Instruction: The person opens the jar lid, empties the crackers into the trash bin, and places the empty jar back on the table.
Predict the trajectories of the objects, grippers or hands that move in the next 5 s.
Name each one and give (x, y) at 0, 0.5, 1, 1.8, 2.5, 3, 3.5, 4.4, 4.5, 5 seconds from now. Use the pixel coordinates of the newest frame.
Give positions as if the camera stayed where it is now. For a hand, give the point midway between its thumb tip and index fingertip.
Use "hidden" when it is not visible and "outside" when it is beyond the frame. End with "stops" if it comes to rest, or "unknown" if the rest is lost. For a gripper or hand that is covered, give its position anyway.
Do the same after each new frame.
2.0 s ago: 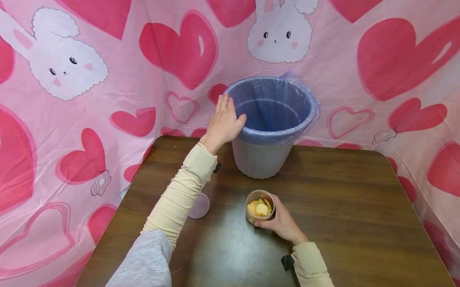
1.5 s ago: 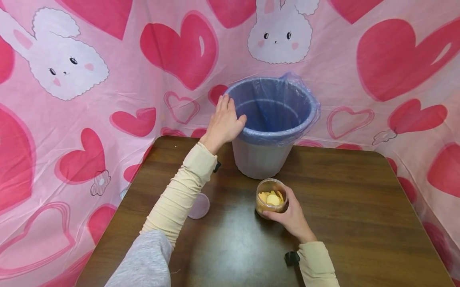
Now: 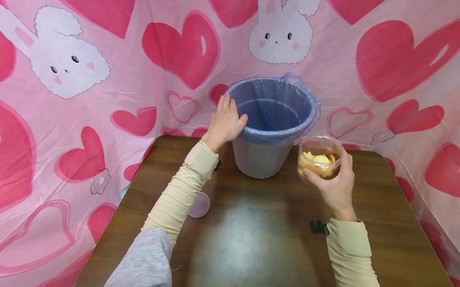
clear plastic jar: (319, 159) (327, 145) (326, 130) (321, 107) (314, 102) (310, 101) stops
yellow round crackers: (318, 163) (326, 151) (326, 137) (325, 115) (322, 109) (316, 107) stops
right hand: (320, 157) (329, 142) (329, 128) (324, 102) (318, 99) (313, 98) stops

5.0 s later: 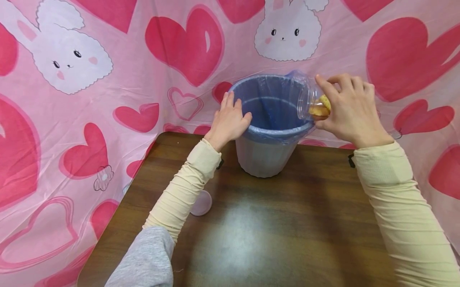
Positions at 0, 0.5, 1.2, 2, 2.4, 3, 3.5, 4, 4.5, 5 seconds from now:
clear plastic jar: (316, 100) (314, 100) (313, 99) (313, 99) (312, 99) (310, 100) (308, 100) (306, 101) stops
yellow round crackers: (321, 107) (319, 106) (314, 107) (313, 107) (312, 107) (310, 108) (309, 108) (307, 109) (300, 113) (302, 112)

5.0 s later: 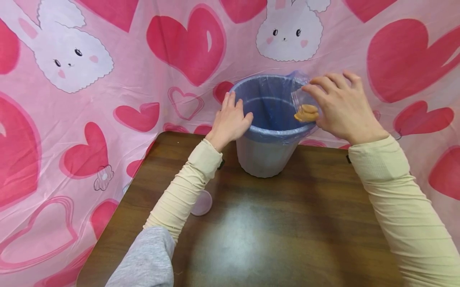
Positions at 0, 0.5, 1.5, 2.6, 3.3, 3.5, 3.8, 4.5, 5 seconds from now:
clear plastic jar: (306, 101) (306, 101) (305, 102) (305, 103) (308, 102) (309, 102) (309, 102) (328, 106) (339, 121)

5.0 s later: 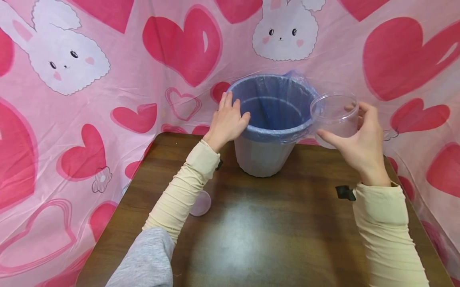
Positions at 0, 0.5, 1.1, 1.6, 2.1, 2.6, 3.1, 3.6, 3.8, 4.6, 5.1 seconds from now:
clear plastic jar: (335, 120) (335, 136) (324, 153) (311, 162) (298, 169) (286, 178) (277, 186) (270, 194) (268, 196) (265, 203) (265, 205)
right hand: (338, 116) (340, 135) (329, 151) (316, 161) (301, 170) (287, 179) (279, 189) (271, 196) (269, 200) (266, 205) (266, 208)

